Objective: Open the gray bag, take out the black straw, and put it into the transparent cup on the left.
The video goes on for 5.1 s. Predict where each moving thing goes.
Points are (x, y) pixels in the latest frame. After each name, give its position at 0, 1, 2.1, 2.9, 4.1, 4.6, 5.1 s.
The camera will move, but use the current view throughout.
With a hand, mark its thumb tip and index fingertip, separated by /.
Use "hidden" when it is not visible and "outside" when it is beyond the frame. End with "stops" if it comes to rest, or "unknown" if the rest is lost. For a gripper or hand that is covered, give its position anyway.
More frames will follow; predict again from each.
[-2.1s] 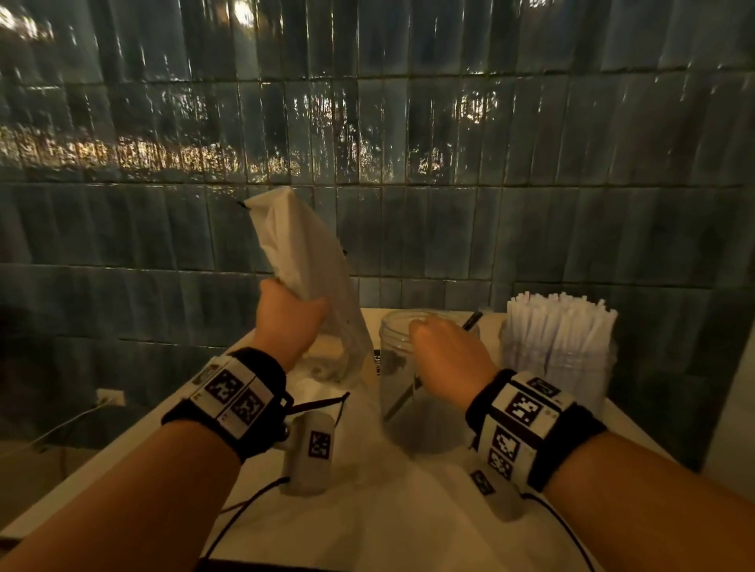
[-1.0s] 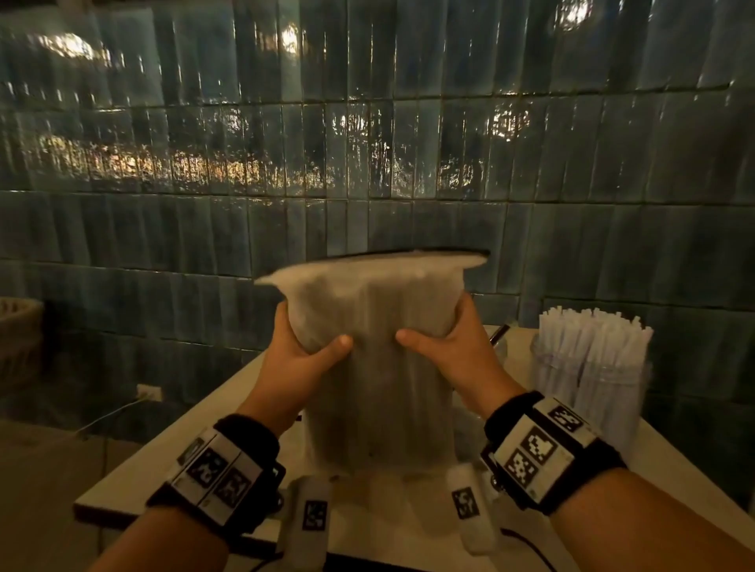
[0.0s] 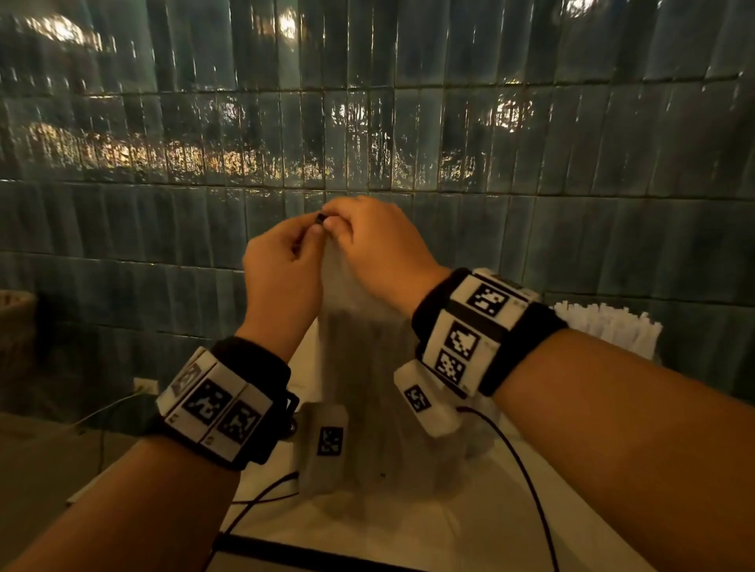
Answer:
gray zip bag: (375, 360) (390, 370) (415, 392) (423, 399) (417, 449) (420, 456) (417, 466)
left hand: (312, 220)/(322, 206) (325, 263)/(341, 261) (405, 372)/(393, 332) (395, 358)/(367, 314) (386, 381)/(367, 338) (388, 384)/(384, 368) (465, 368)/(462, 307)
right hand: (323, 213)/(321, 211) (500, 283)/(494, 294) (426, 356)/(453, 331) (463, 386)/(479, 334) (480, 353)/(524, 290) (424, 359)/(435, 312) (427, 349)/(430, 310)

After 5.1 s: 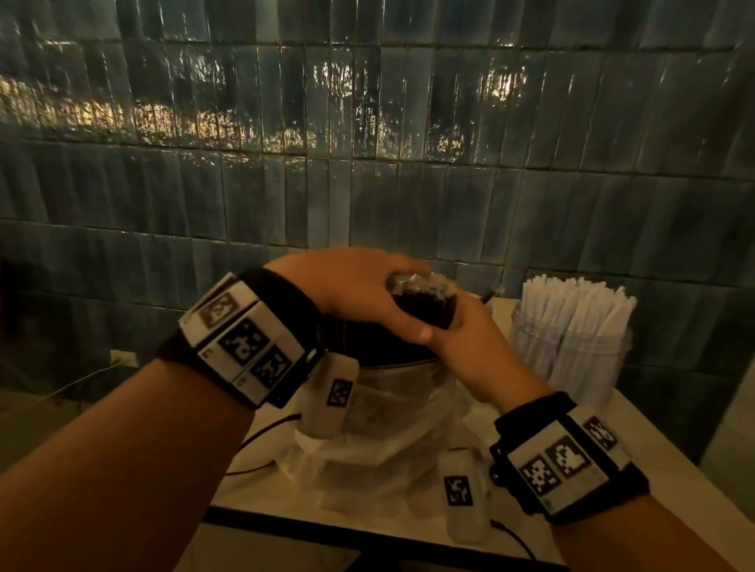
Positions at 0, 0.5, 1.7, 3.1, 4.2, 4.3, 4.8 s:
gray zip bag: (383, 434) (377, 421) (386, 432) (396, 427) (394, 412) (402, 412) (406, 411)
bunch of wrapped black straws: hidden hidden hidden (441, 310) (491, 239) (501, 215) (512, 180)
left hand: (434, 336)/(437, 275) (421, 290)/(415, 279) (430, 301)/(412, 295) (433, 344)/(419, 306) (435, 340)/(420, 296) (445, 340)/(432, 294) (459, 342)/(441, 292)
right hand: (399, 318)/(403, 278) (386, 322)/(393, 283) (405, 339)/(403, 314) (400, 326)/(399, 312) (456, 217)/(458, 212) (465, 191)/(466, 187) (479, 152)/(482, 143)

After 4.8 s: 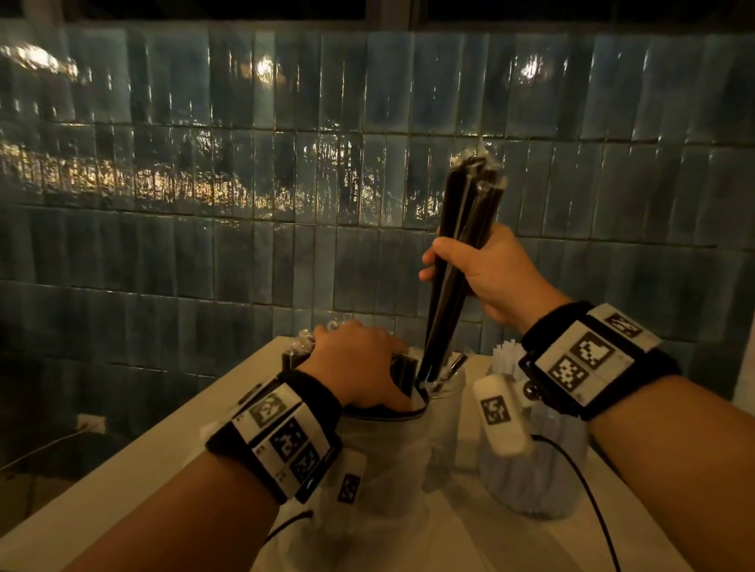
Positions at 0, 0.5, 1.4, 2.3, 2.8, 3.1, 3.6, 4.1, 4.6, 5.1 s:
gray zip bag: (375, 481) (372, 474) (353, 489) (328, 474) (333, 485) (334, 490) (332, 492) (346, 478) (355, 469) (349, 472)
bunch of wrapped black straws: (455, 269) (443, 312) (405, 403) stops
bunch of wrapped black straws: hidden hidden hidden hidden hidden hidden hidden (406, 355) (423, 309) (440, 275)
left hand: (424, 409)/(409, 359) (413, 405)/(397, 373) (395, 401)/(392, 376) (375, 361)/(379, 318) (374, 382)/(389, 320) (373, 384)/(376, 350) (367, 388)/(367, 354) (373, 391)/(371, 361) (394, 416)/(389, 360) (382, 419)/(397, 351)
right hand: (433, 240)/(435, 233) (429, 287)/(435, 284) (387, 383)/(392, 326) (343, 392)/(345, 362) (349, 395)/(344, 371) (346, 404)/(343, 379) (344, 426)/(344, 388) (383, 353)/(385, 353) (399, 299)/(409, 303) (416, 262)/(426, 261)

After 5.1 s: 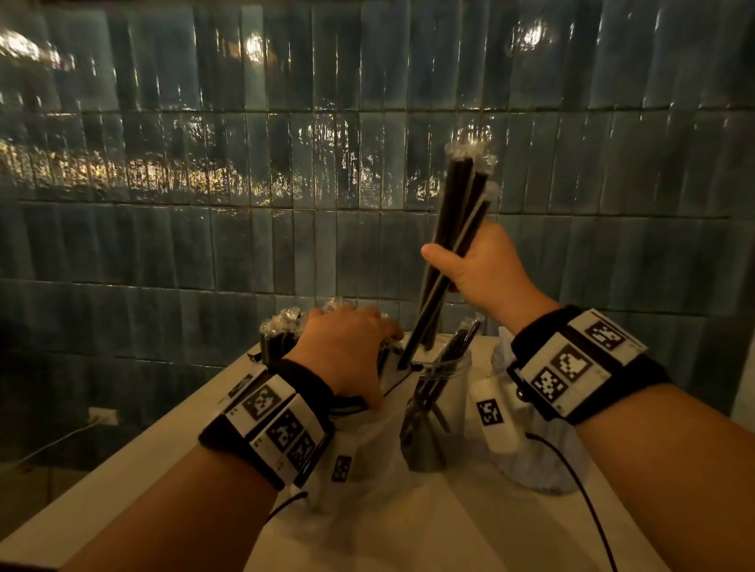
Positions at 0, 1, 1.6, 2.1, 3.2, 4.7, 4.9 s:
gray zip bag: (360, 460) (356, 461) (358, 462) (343, 470) (340, 485) (341, 491) (353, 488)
bunch of wrapped black straws: (451, 254) (417, 339) (408, 348) (402, 356) (402, 356) (402, 356) hidden
bunch of wrapped black straws: hidden hidden hidden hidden hidden (390, 385) (403, 368)
left hand: (392, 406)/(405, 335) (382, 402)/(404, 336) (387, 398)/(400, 318) (362, 388)/(381, 300) (375, 356)/(375, 318) (359, 368)/(364, 359) (369, 368)/(374, 356)
right hand: (422, 242)/(433, 240) (388, 344)/(414, 319) (415, 322)/(409, 288) (353, 376)/(371, 316) (342, 399)/(351, 368) (366, 399)/(371, 383) (378, 376)/(384, 370)

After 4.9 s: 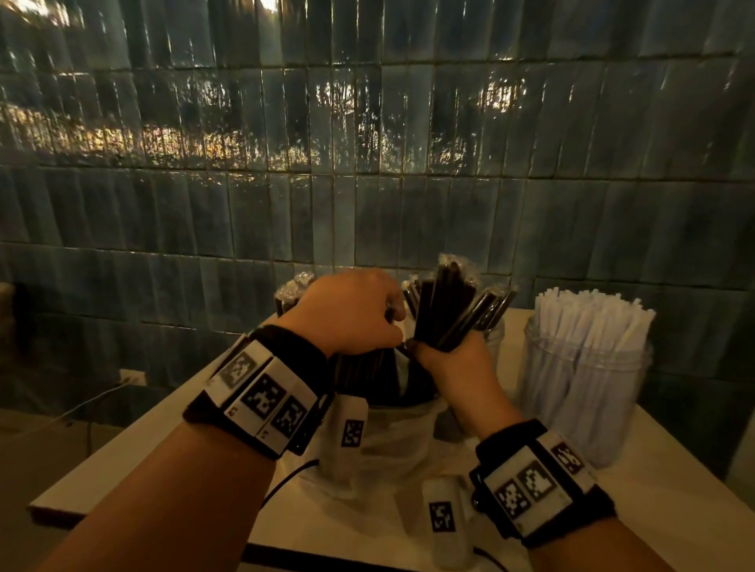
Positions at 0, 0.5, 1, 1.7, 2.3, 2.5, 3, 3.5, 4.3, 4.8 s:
gray zip bag: (383, 451) (392, 425) (384, 418) (386, 416) (385, 415) (387, 416) (379, 418) (381, 419) stops
bunch of wrapped black straws: (439, 333) (474, 236) (476, 205) (452, 288) (448, 317) stops
left hand: (399, 332)/(404, 321) (419, 329)/(408, 317) (405, 328)/(411, 315) (406, 327)/(411, 316) (406, 329)/(412, 316) (408, 330)/(414, 316) (400, 331)/(407, 321) (405, 331)/(410, 321) (408, 331)/(415, 321) (413, 329)/(415, 304)
right hand: (408, 342)/(413, 336) (427, 236)/(435, 238) (445, 200)/(455, 192) (438, 241)/(503, 194) (420, 288)/(428, 282) (427, 261)/(426, 231) (369, 288)/(364, 289) (391, 314)/(391, 316) (418, 250)/(432, 229) (420, 253)/(414, 237)

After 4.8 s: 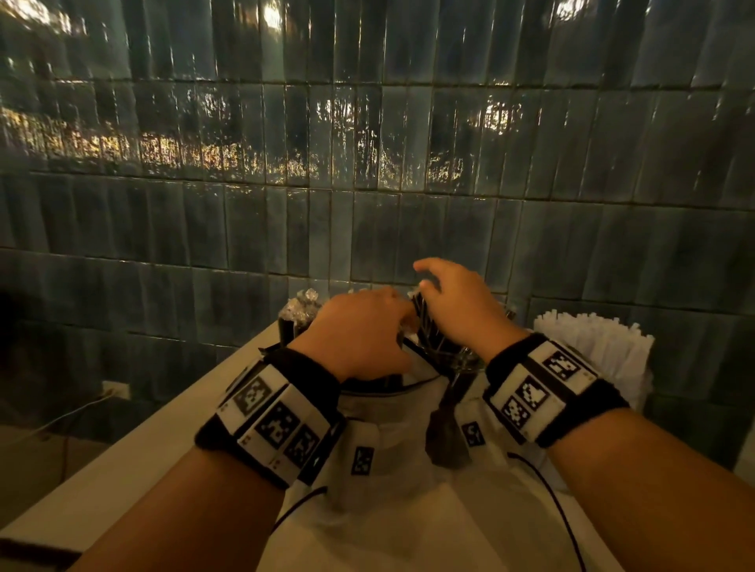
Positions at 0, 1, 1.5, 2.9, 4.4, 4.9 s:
gray zip bag: (385, 451) (368, 477) (368, 473) (374, 482) (384, 463) (383, 462)
bunch of wrapped black straws: hidden hidden (401, 360) (432, 362) (455, 326) (442, 346)
left hand: (414, 355)/(416, 328) (395, 355)/(408, 306) (393, 351)/(394, 307) (390, 356)/(383, 355) (403, 359)/(397, 356) (401, 359)/(396, 357)
right hand: (421, 275)/(414, 258) (372, 377)/(376, 329) (379, 363)/(373, 335) (400, 377)/(406, 375) (440, 267)/(507, 225) (426, 289)/(425, 277)

